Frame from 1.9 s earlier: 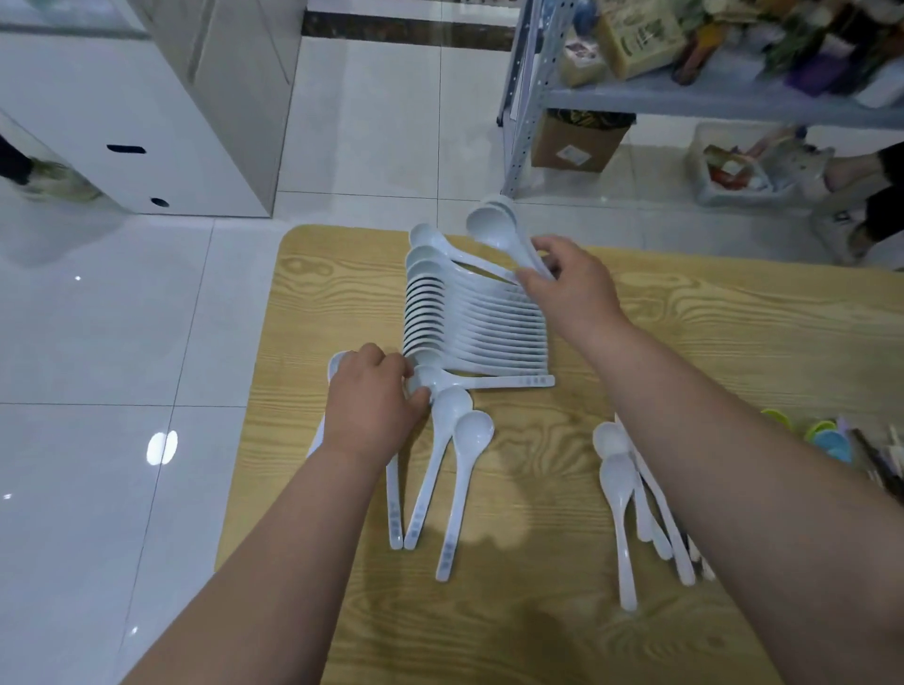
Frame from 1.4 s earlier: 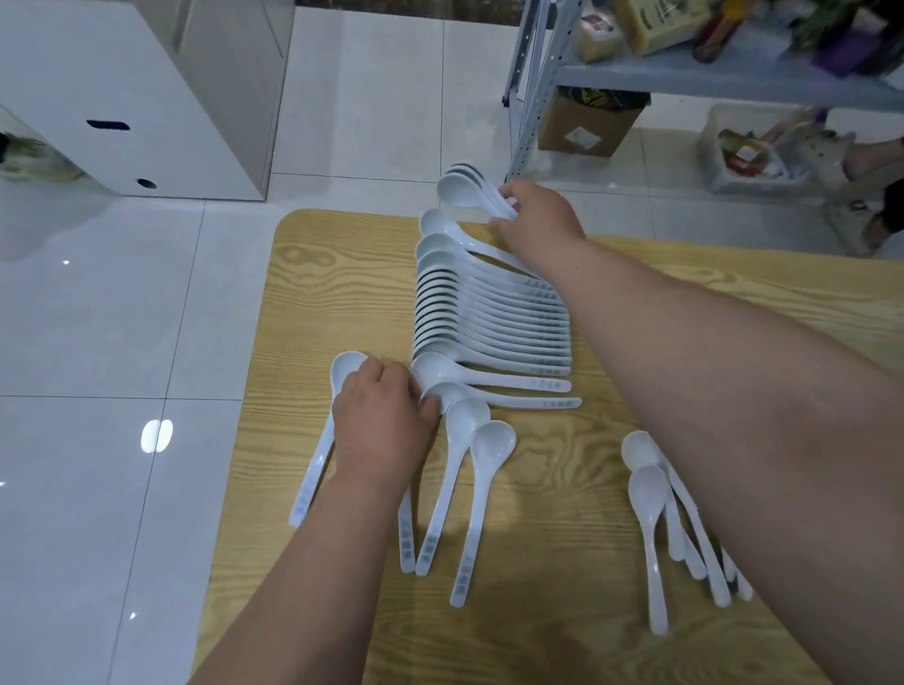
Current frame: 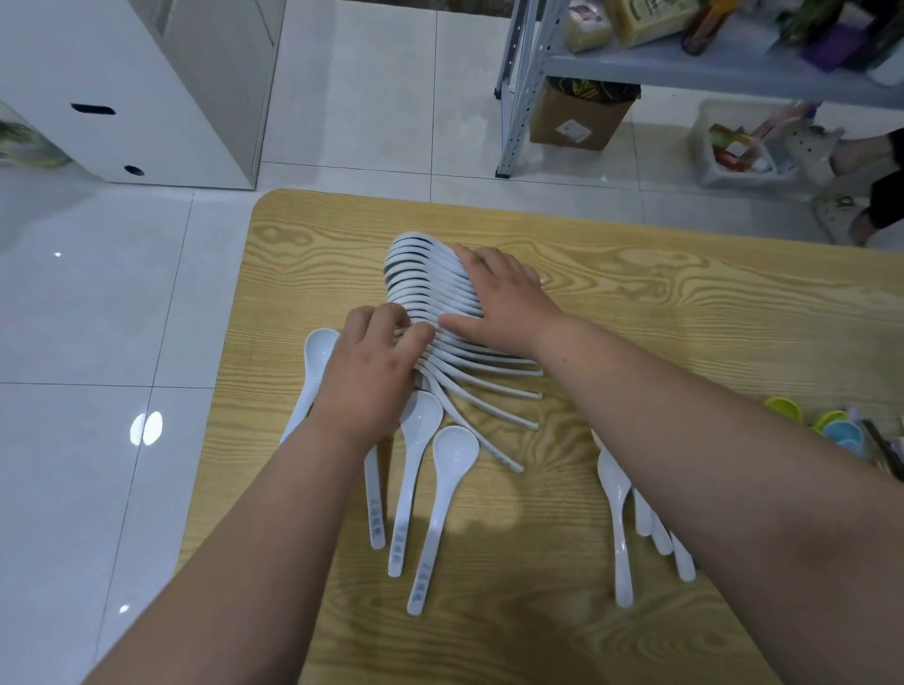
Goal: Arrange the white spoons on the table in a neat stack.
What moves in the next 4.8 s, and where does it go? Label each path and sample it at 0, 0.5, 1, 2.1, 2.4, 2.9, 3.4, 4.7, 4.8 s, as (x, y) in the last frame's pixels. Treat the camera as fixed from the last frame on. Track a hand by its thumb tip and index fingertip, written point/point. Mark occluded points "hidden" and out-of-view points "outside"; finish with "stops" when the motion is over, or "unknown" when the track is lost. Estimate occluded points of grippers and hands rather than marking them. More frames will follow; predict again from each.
nested stack of bluish-white spoons: (452, 311) (453, 315) (462, 336) (465, 349) (468, 341) stops
bluish-white spoon with printed handle: (302, 405) (302, 405) (302, 405) (302, 405) (302, 405) (302, 405) (302, 405) (294, 425) (276, 450)
bluish-white spoon with printed handle: (438, 514) (438, 514) (438, 514) (438, 514) (438, 514) (438, 514) (438, 514) outside outside
left hand: (395, 372)/(419, 332) (437, 415)/(463, 359) (459, 407)/(439, 317) (471, 421)/(430, 324) (470, 403)/(440, 326) (424, 398)/(427, 360) (404, 510)/(406, 475) (280, 467)/(266, 469) (285, 496)/(258, 498)
right hand: (440, 316)/(461, 243) (452, 294)/(457, 245) (467, 276)/(457, 268) (467, 323)/(476, 274) (475, 319)/(485, 263) (497, 314)/(496, 266) (513, 408)/(503, 371) (452, 553)/(465, 575) (444, 555)/(459, 569)

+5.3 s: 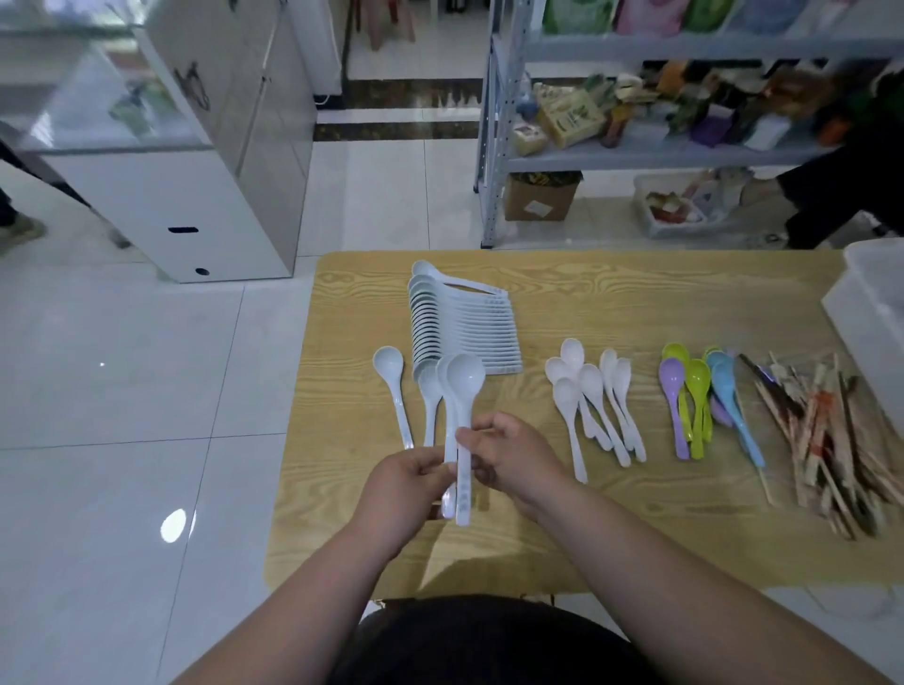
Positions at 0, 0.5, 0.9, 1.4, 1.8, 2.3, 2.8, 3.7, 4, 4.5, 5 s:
bluish-white spoon with printed handle: (451, 431) (517, 457) (455, 476) (333, 514) (331, 506) (321, 501) (330, 511) (324, 537) (347, 542) (374, 529) (486, 459)
bluish-white spoon with printed handle: (398, 400) (398, 400) (398, 400) (398, 400) (398, 400) (398, 400) (398, 400) (346, 471) (337, 523) (382, 519) (489, 449)
bluish-white spoon with printed handle: (431, 412) (431, 412) (431, 412) (431, 412) (431, 412) (424, 424) (434, 440) (363, 477) (348, 518) (383, 515) (493, 443)
bluish-white spoon with printed handle: (463, 432) (525, 455) (464, 475) (338, 508) (337, 499) (329, 496) (338, 506) (336, 527) (356, 531) (379, 522) (486, 453)
left hand: (456, 465)/(471, 462) (527, 497)/(524, 491) (435, 461)/(436, 465) (289, 431)/(320, 426) (293, 434)/(309, 436) (287, 434)/(299, 435) (302, 442)/(312, 443) (300, 457)/(316, 461) (300, 446)/(332, 459) (332, 436)/(343, 432) (466, 431)/(464, 411)
right hand: (454, 432)/(461, 433) (517, 453)/(508, 445) (462, 480)/(449, 471) (330, 514)/(340, 512) (391, 456)/(399, 457) (413, 423)/(418, 420) (431, 448)/(433, 433) (366, 494)/(365, 469) (358, 539)/(342, 509) (368, 519)/(358, 493) (523, 496)/(519, 491)

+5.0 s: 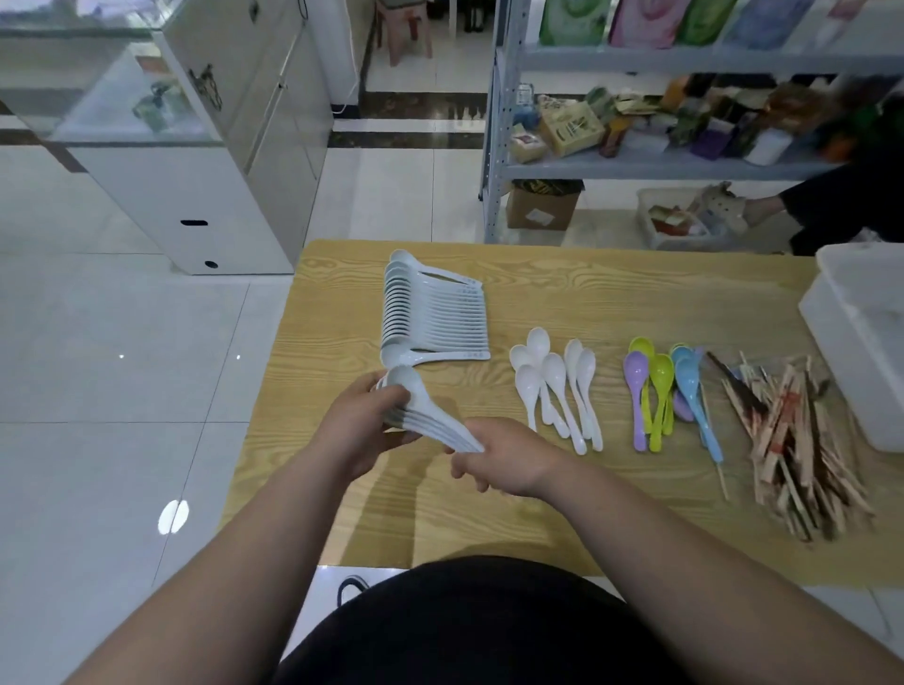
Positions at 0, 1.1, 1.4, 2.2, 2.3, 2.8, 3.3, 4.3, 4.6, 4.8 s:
nested stack of bluish-white spoons: (432, 312) (432, 312) (432, 312) (435, 321) (436, 323) (432, 320) (430, 335) (433, 340) (430, 354) (427, 370)
bluish-white spoon with printed handle: (424, 425) (435, 404) (444, 402) (434, 389) (436, 392) (436, 393) (440, 385) hidden hidden hidden
bluish-white spoon with printed handle: (427, 415) (435, 388) (442, 385) (431, 373) (432, 374) (432, 373) (437, 368) hidden hidden hidden
bluish-white spoon with printed handle: (429, 408) (436, 383) (441, 377) (432, 365) (434, 367) (434, 366) (438, 363) hidden hidden hidden
bluish-white spoon with printed handle: (425, 419) (435, 399) (444, 397) (434, 383) (435, 385) (436, 385) (439, 377) hidden hidden hidden
left hand: (407, 398)/(410, 381) (400, 402)/(401, 381) (401, 405)/(403, 378) (397, 390)/(400, 361) (399, 388)/(400, 359) (399, 390)/(398, 361) (409, 377)/(397, 347) (430, 382)/(425, 355) (422, 402)/(413, 355) (416, 420)/(407, 373)
right hand: (455, 461)/(453, 458) (444, 403)/(450, 375) (458, 343)/(462, 328) (460, 282)/(441, 275) (458, 285)/(439, 278) (454, 289)/(441, 282) (439, 301)/(437, 284) (439, 307)/(437, 291) (440, 319)/(440, 304) (431, 331)/(422, 301)

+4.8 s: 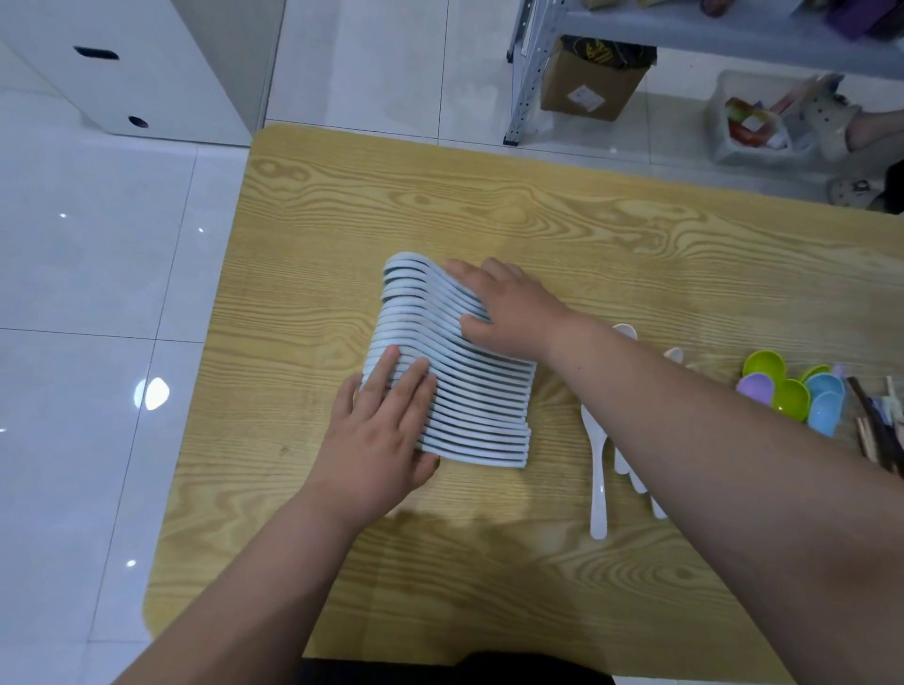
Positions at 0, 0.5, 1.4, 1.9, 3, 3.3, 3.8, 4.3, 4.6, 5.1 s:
nested stack of bluish-white spoons: (448, 367) (439, 381) (431, 379) (411, 389) (409, 388) (409, 388) (409, 388) (410, 389) (410, 383) (410, 381)
left hand: (430, 452)/(419, 378) (430, 466)/(421, 378) (427, 469)/(413, 382) (415, 480)/(391, 392) (404, 478)/(393, 390) (405, 478)/(394, 390) (398, 479)/(392, 390) (399, 482)/(391, 390) (406, 485)/(399, 394) (414, 476)/(405, 400)
right hand: (461, 314)/(448, 259) (384, 286)/(377, 252) (448, 324)/(446, 290) (439, 337)/(440, 310) (442, 338)/(434, 301) (444, 339)/(434, 302) (442, 342)/(439, 304) (439, 341)/(443, 299) (438, 343)/(442, 294) (432, 343)/(443, 280)

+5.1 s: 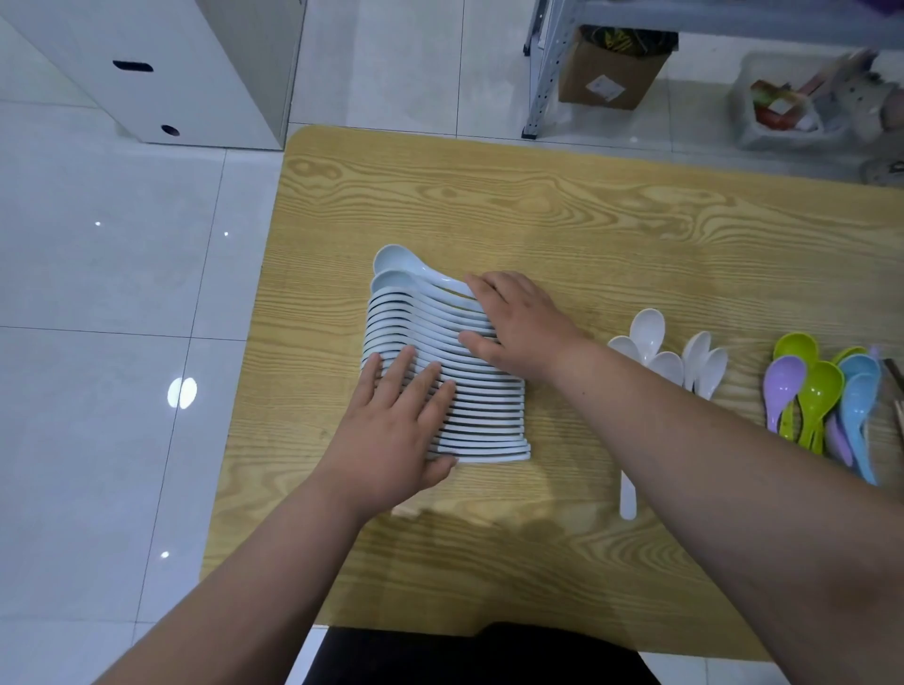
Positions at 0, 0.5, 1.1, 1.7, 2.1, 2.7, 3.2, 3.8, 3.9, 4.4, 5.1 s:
small white spoon: (629, 483) (629, 483) (629, 483) (629, 483) (629, 483) (723, 466) (757, 518) (770, 680) outside outside outside
small white spoon: hidden hidden (647, 404) (647, 404) (647, 404) (650, 412) (635, 464) (622, 505) (620, 517) (611, 609) (606, 627)
small white spoon: (648, 347) (648, 347) (648, 347) (648, 347) (648, 347) (648, 347) (654, 421) (646, 482) (650, 480) (594, 526) (578, 545)
left hand: (448, 458)/(438, 386) (421, 421)/(412, 411) (540, 597)/(531, 530) (568, 628)/(564, 567) (616, 491)/(606, 443) (612, 375)/(598, 362) (591, 440)/(590, 431) (547, 481)/(576, 469) (542, 507)/(577, 493) (549, 545)/(577, 576) (542, 496)/(564, 494)
right hand: (463, 331)/(472, 271) (493, 375)/(484, 335) (620, 607)/(606, 552) (661, 641)/(652, 587) (721, 498)/(704, 470) (661, 424)/(652, 402) (707, 461)/(693, 432) (760, 557)/(731, 534) (761, 571)/(744, 556) (732, 627)/(693, 620) outside/(649, 652)

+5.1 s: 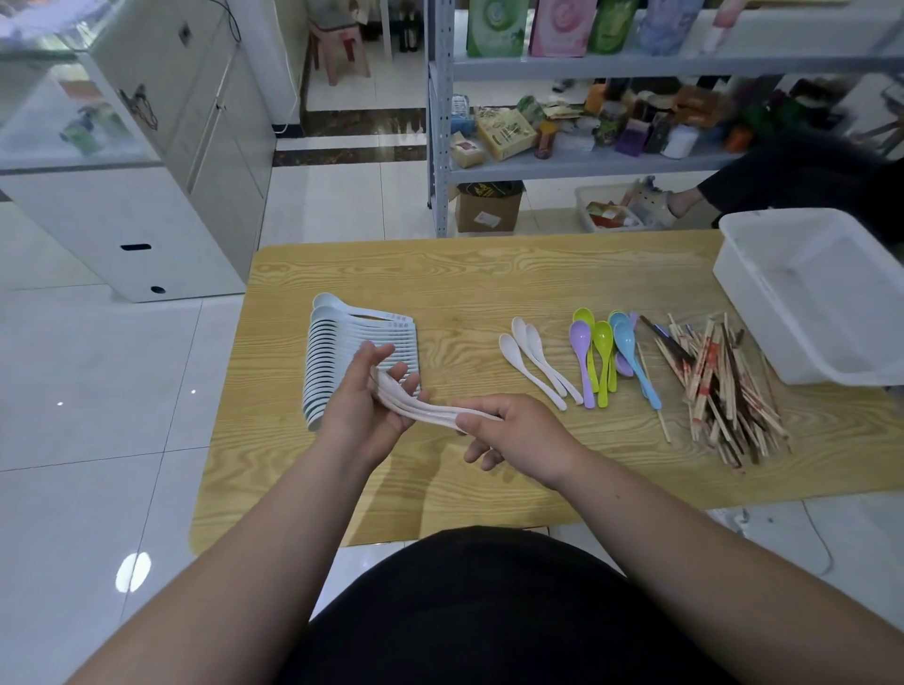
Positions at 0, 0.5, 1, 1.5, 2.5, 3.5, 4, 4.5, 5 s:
small white spoon: (428, 418) (424, 419) (439, 417) (457, 425) (463, 420) (455, 437) (467, 427) (446, 420) (424, 433)
small white spoon: (429, 412) (427, 413) (443, 409) (465, 416) (470, 413) (464, 428) (476, 417) (455, 412) (432, 428)
small white spoon: (431, 407) (431, 408) (443, 407) (464, 422) (470, 415) (463, 433) (473, 424) (457, 417) (439, 429)
small white spoon: (528, 373) (528, 373) (528, 373) (526, 375) (480, 403) (471, 425) (481, 415) (465, 410) (446, 425)
small white spoon: (535, 356) (535, 356) (535, 356) (535, 356) (535, 356) (529, 358) (520, 375) (459, 391) (452, 424)
small white spoon: (548, 364) (548, 364) (548, 364) (548, 364) (548, 364) (542, 367) (534, 373) (482, 396) (453, 388)
left hand: (381, 344)/(399, 353) (395, 353)/(406, 356) (425, 364)/(423, 358) (441, 366)/(444, 364) (452, 363)/(455, 358) (450, 373)/(445, 369) (460, 366)/(452, 364) (443, 364)/(444, 359) (428, 368)/(432, 365)
right hand: (455, 417)/(444, 407) (445, 420)/(433, 433) (462, 414)/(455, 433) (537, 391)/(533, 377) (488, 412)/(483, 402) (540, 388)/(541, 367) (550, 378)/(535, 370) (479, 403)/(481, 387) (448, 394)/(446, 381)

